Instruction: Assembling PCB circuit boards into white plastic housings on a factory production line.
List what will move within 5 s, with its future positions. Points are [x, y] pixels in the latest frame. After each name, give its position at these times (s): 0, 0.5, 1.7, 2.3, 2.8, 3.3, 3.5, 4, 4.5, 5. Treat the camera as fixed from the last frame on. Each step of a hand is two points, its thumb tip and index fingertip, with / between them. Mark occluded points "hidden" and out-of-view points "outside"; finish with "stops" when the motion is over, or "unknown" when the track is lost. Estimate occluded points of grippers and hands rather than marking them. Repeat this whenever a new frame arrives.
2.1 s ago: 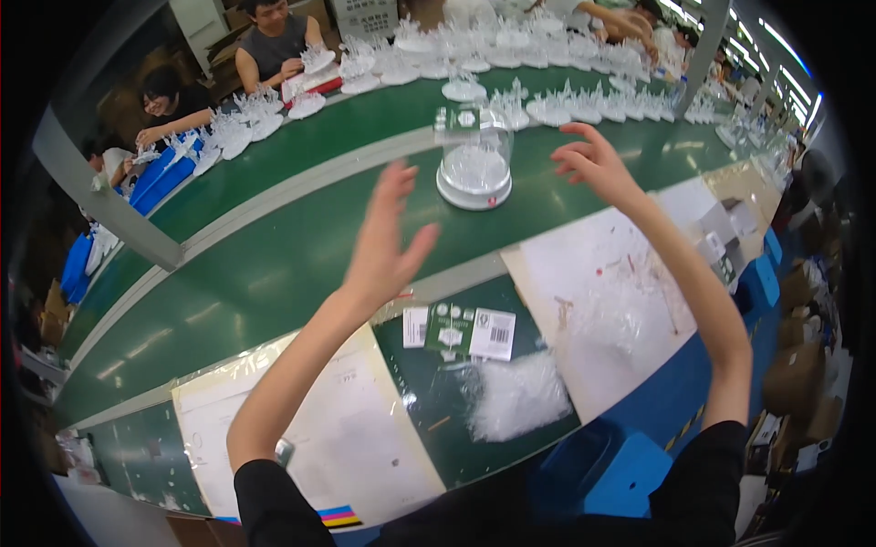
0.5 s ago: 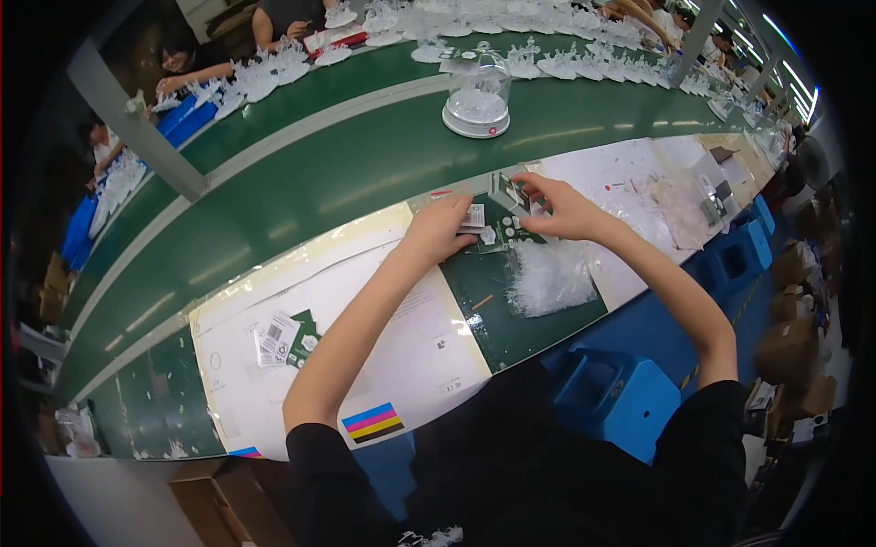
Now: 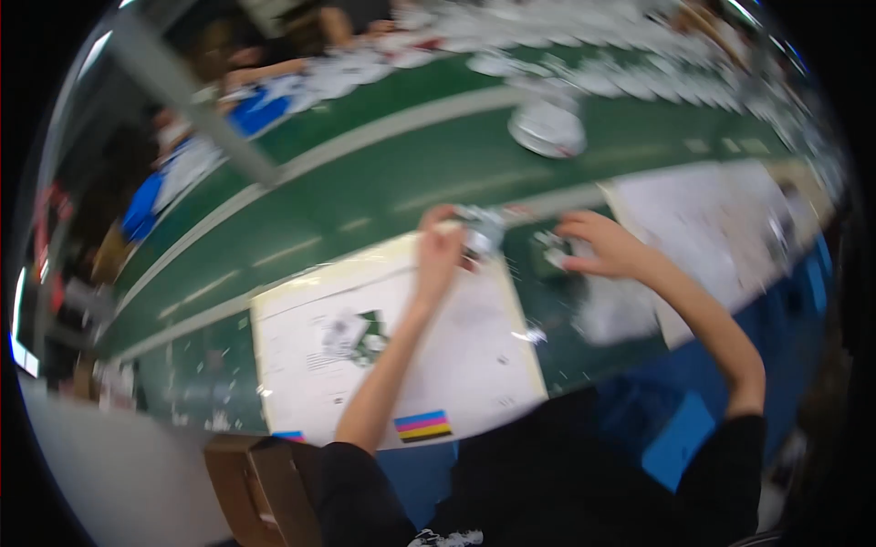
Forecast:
green hang tag with white label: [479, 230] [481, 256] [500, 265] [494, 307] [510, 311] [493, 302] [494, 282] [496, 303] [507, 295] [514, 287]
stack of green tags with barcode labels: [561, 253] [594, 257] stops
left hand: [464, 227]/[462, 210] [480, 268]/[468, 247] [477, 275]/[480, 274] [483, 276]/[484, 277] [488, 290]/[487, 287] [450, 281]/[433, 255] [530, 291]/[406, 192] [633, 239]/[348, 98] outside/[740, 325] outside/[617, 460]
right hand: [573, 263]/[563, 231] [491, 257]/[491, 245] [497, 265]/[488, 241] [494, 274]/[490, 267] [491, 282]/[490, 276] [487, 260]/[488, 259] [498, 240]/[499, 238] [495, 262]/[496, 261] [502, 255]/[505, 255] [506, 250]/[508, 251]

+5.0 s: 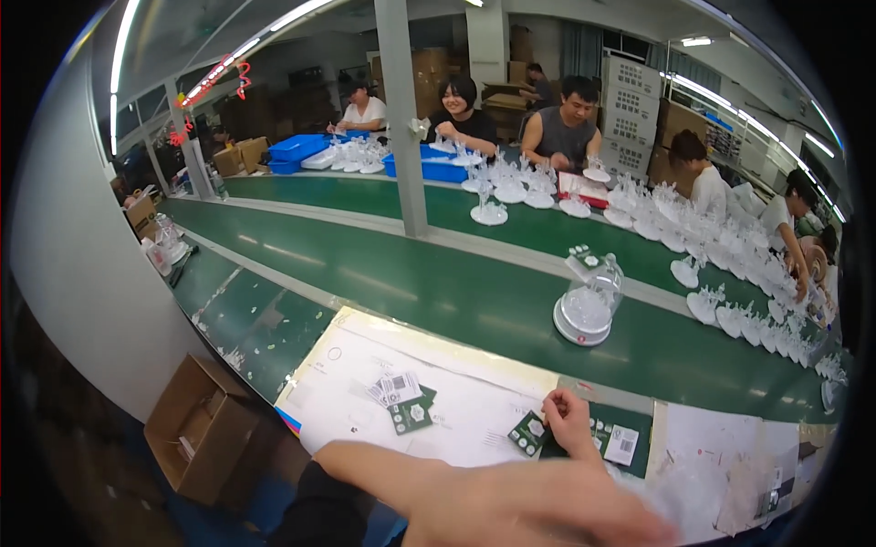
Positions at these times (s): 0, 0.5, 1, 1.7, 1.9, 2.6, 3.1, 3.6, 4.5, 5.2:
green hang tag with white label: [530, 433] [525, 440] [515, 446] [520, 450] [519, 448] [518, 449] [515, 455] [506, 450] [507, 450] hidden
left hand: outside/[559, 520] [537, 417]/[541, 402] [529, 419]/[531, 416] [530, 422]/[533, 417] [531, 419]/[532, 416] [533, 419]/[534, 416] [529, 425]/[530, 424] [519, 418]/[520, 417] [519, 416]/[518, 418] [521, 412]/[522, 410]
right hand: [543, 402]/[544, 404] [544, 406]/[545, 407] [539, 416]/[542, 416] [542, 417]/[546, 418] [541, 414]/[544, 414] [543, 416]/[546, 415] [537, 425]/[541, 424] [529, 422]/[536, 418] stops

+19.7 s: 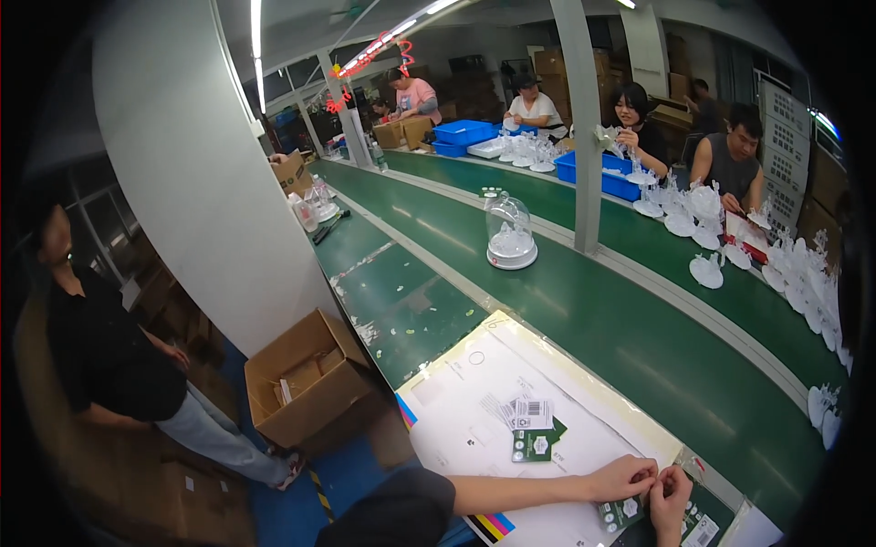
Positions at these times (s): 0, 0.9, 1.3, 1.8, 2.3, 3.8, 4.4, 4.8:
green hang tag with white label: [621, 511] [616, 508] [616, 505] [631, 513] [643, 511] [629, 512] [626, 512] [621, 503]

